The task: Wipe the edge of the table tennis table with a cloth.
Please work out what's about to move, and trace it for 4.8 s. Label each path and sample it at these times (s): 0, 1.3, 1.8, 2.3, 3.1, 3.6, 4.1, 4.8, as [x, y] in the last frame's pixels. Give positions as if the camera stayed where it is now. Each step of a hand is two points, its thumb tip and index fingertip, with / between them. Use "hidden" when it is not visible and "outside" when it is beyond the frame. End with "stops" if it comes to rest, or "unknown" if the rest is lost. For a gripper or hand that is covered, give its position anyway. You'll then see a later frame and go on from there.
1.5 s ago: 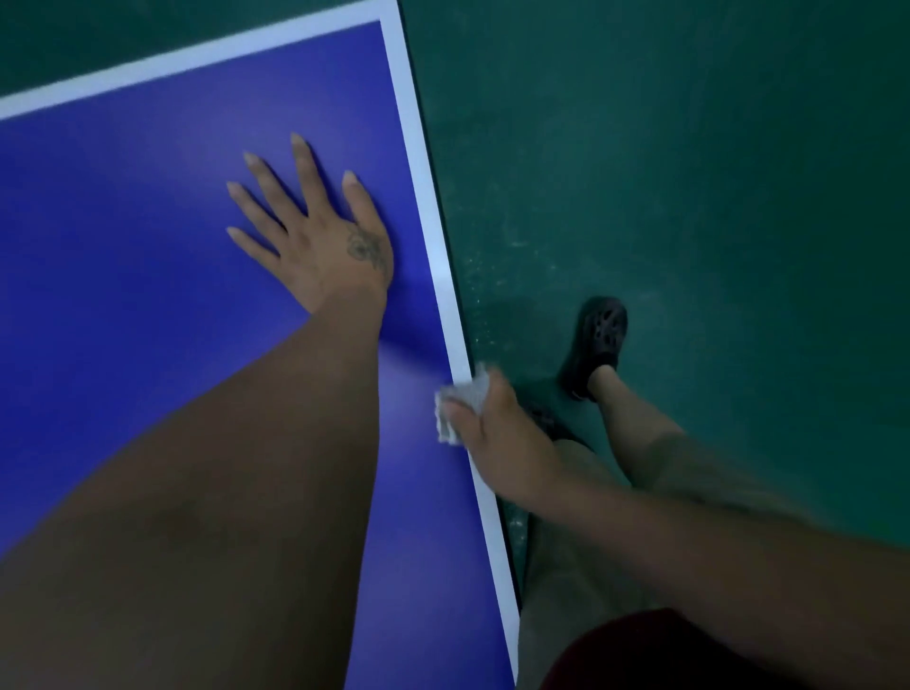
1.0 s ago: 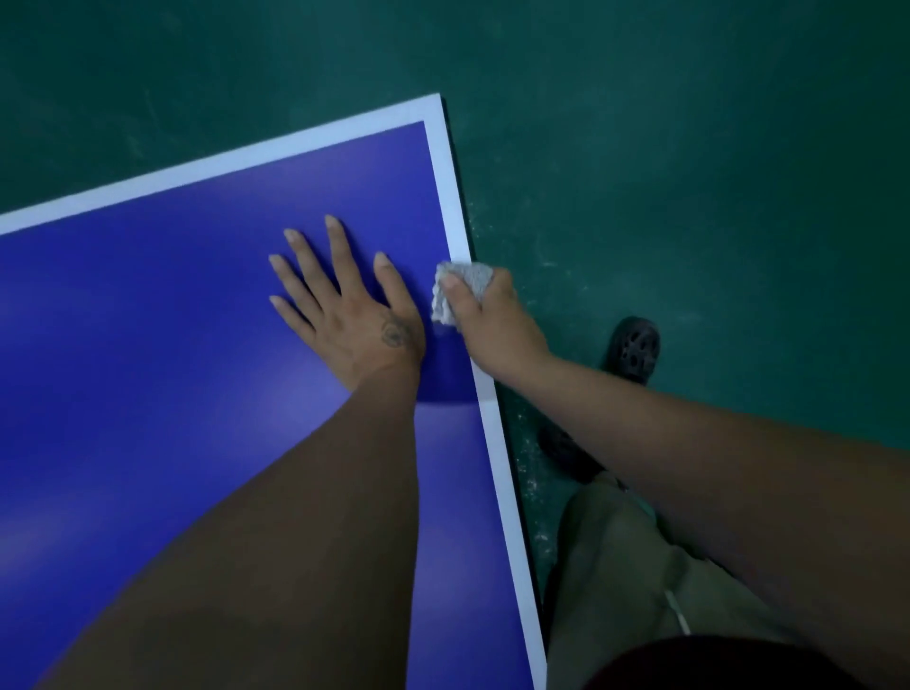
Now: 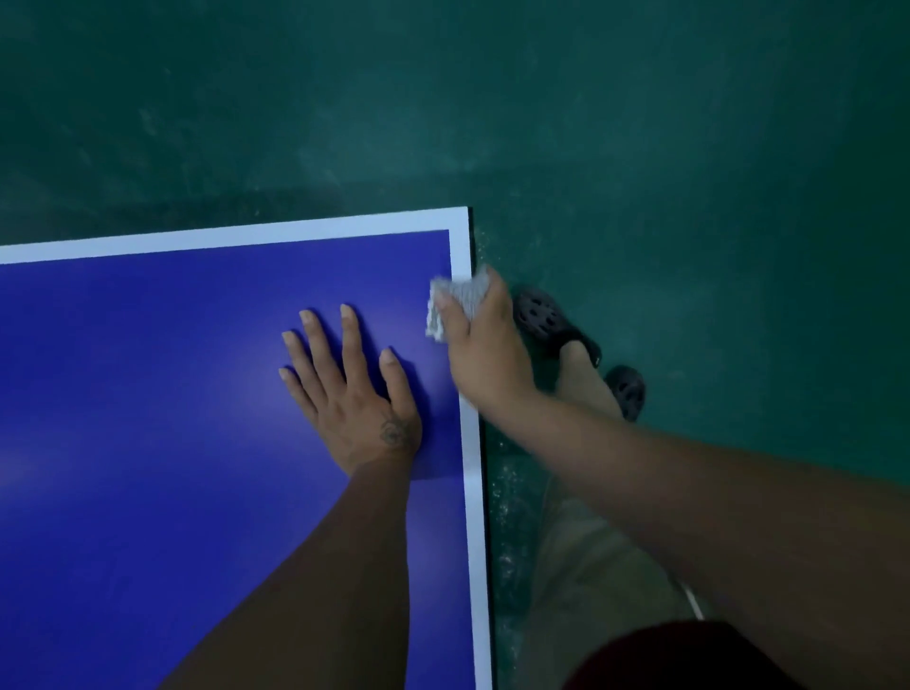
small grey cloth: [455, 303] [448, 241] [301, 259] [394, 248] [271, 248] [89, 271] [132, 249] [21, 262]
left hand: [376, 355]/[333, 315] [234, 322]/[194, 356] [208, 332]/[176, 376] [206, 330]/[171, 373] [215, 339]/[175, 376] [224, 344]/[188, 381] [2, 330]/outside outside
right hand: [441, 289]/[476, 273] [428, 241]/[447, 221] [275, 258]/[312, 246] [371, 253]/[386, 232] [258, 262]/[277, 251] [48, 282]/[107, 274] [117, 267]/[141, 261] outside/[38, 272]

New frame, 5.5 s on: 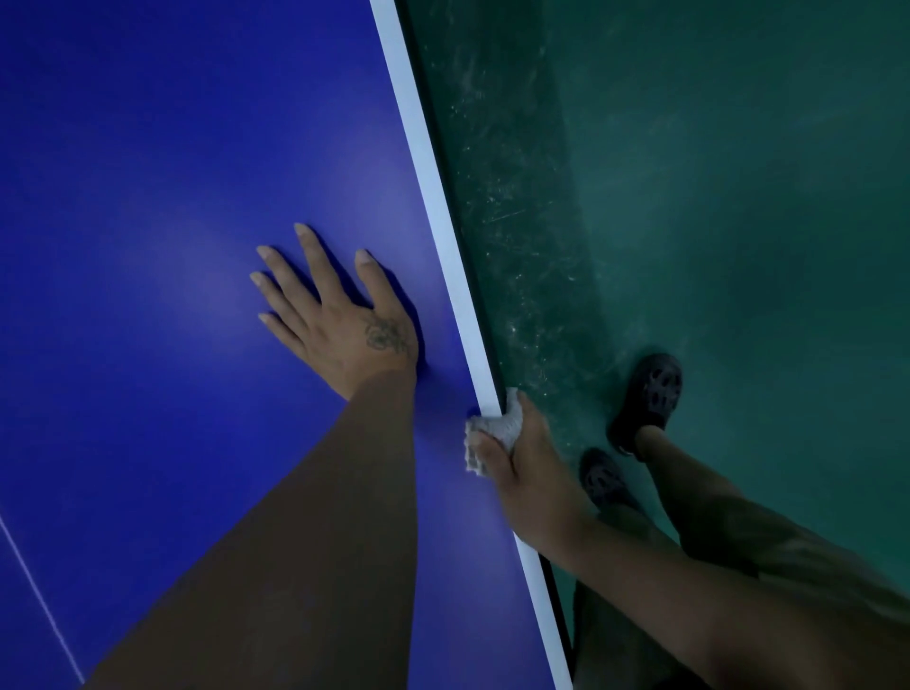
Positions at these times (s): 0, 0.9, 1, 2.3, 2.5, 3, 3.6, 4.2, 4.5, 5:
small grey cloth: [493, 432] [459, 297] [441, 233] outside outside outside outside outside outside outside
left hand: [353, 259]/[292, 236] [355, 267]/[294, 242] [352, 268]/[291, 241] outside outside outside outside outside outside outside
right hand: [476, 434]/[487, 417] [436, 284]/[480, 262] [417, 217]/[454, 222] outside outside outside outside outside outside outside

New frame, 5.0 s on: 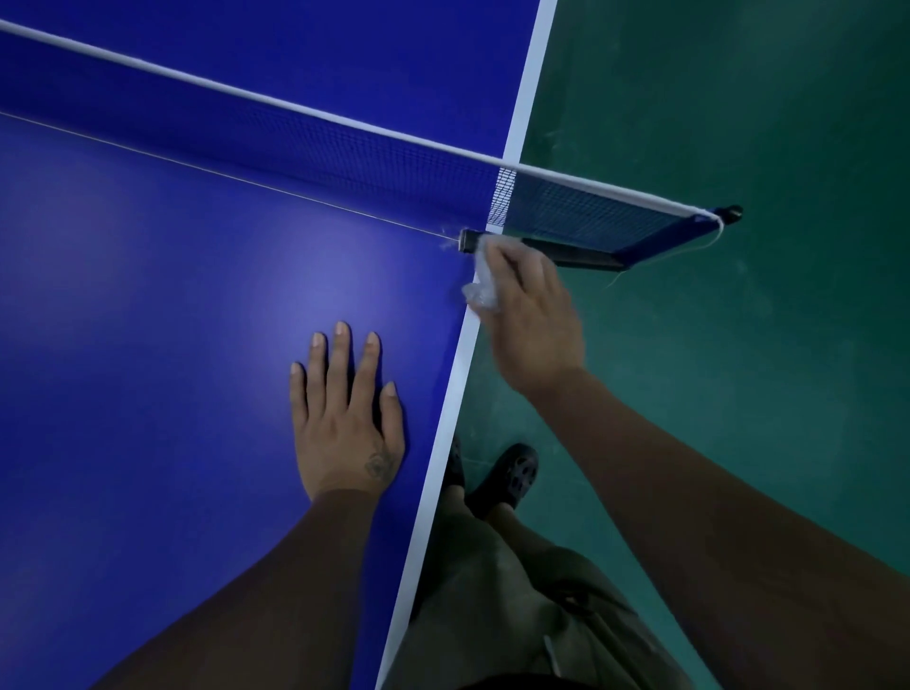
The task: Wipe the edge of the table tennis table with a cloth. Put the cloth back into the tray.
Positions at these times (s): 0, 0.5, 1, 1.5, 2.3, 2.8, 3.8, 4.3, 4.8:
small grey cloth: [485, 277] [432, 274] [631, 431] [872, 509] outside outside outside outside outside
left hand: [379, 383]/[357, 333] [379, 384]/[359, 333] [423, 406]/[394, 357] [577, 497]/[546, 446] [897, 212]/[856, 165] outside outside outside outside
right hand: [480, 288]/[500, 236] [427, 294]/[432, 238] [621, 425]/[608, 408] [891, 507]/[841, 471] outside outside outside outside outside

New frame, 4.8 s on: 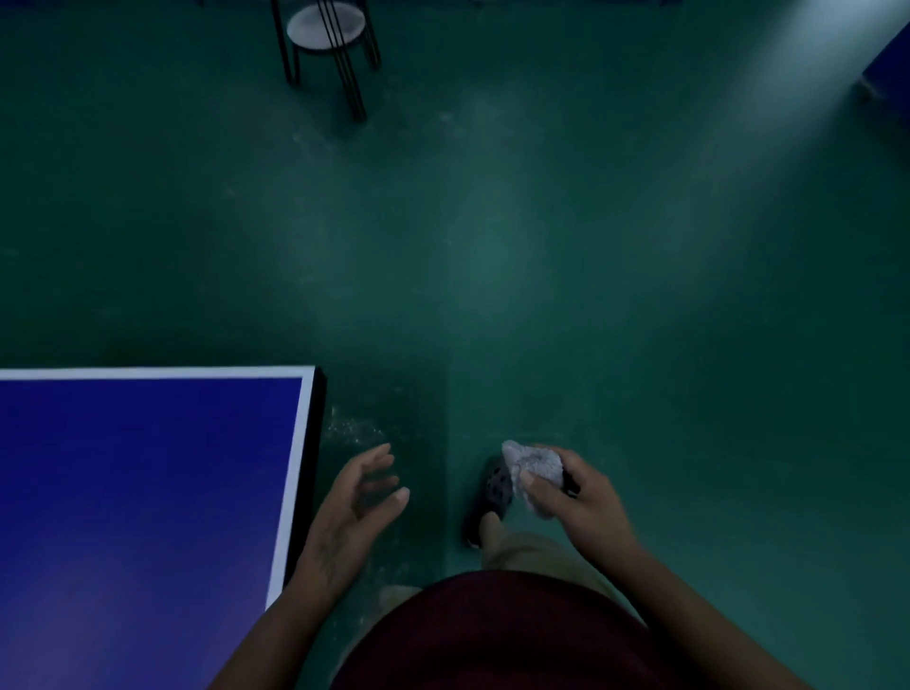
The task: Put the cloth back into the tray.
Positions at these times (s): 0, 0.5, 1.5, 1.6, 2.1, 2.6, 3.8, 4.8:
small grey cloth: [533, 469] [544, 269] [440, 79] [440, 66] outside outside outside outside
left hand: [402, 494]/[391, 449] [413, 308]/[399, 275] [339, 94]/[330, 94] [338, 81]/[329, 78] [325, 16]/[314, 5] outside outside outside
right hand: [525, 478]/[526, 458] [539, 269]/[536, 261] [432, 85]/[433, 73] [434, 71]/[434, 60] outside outside outside outside

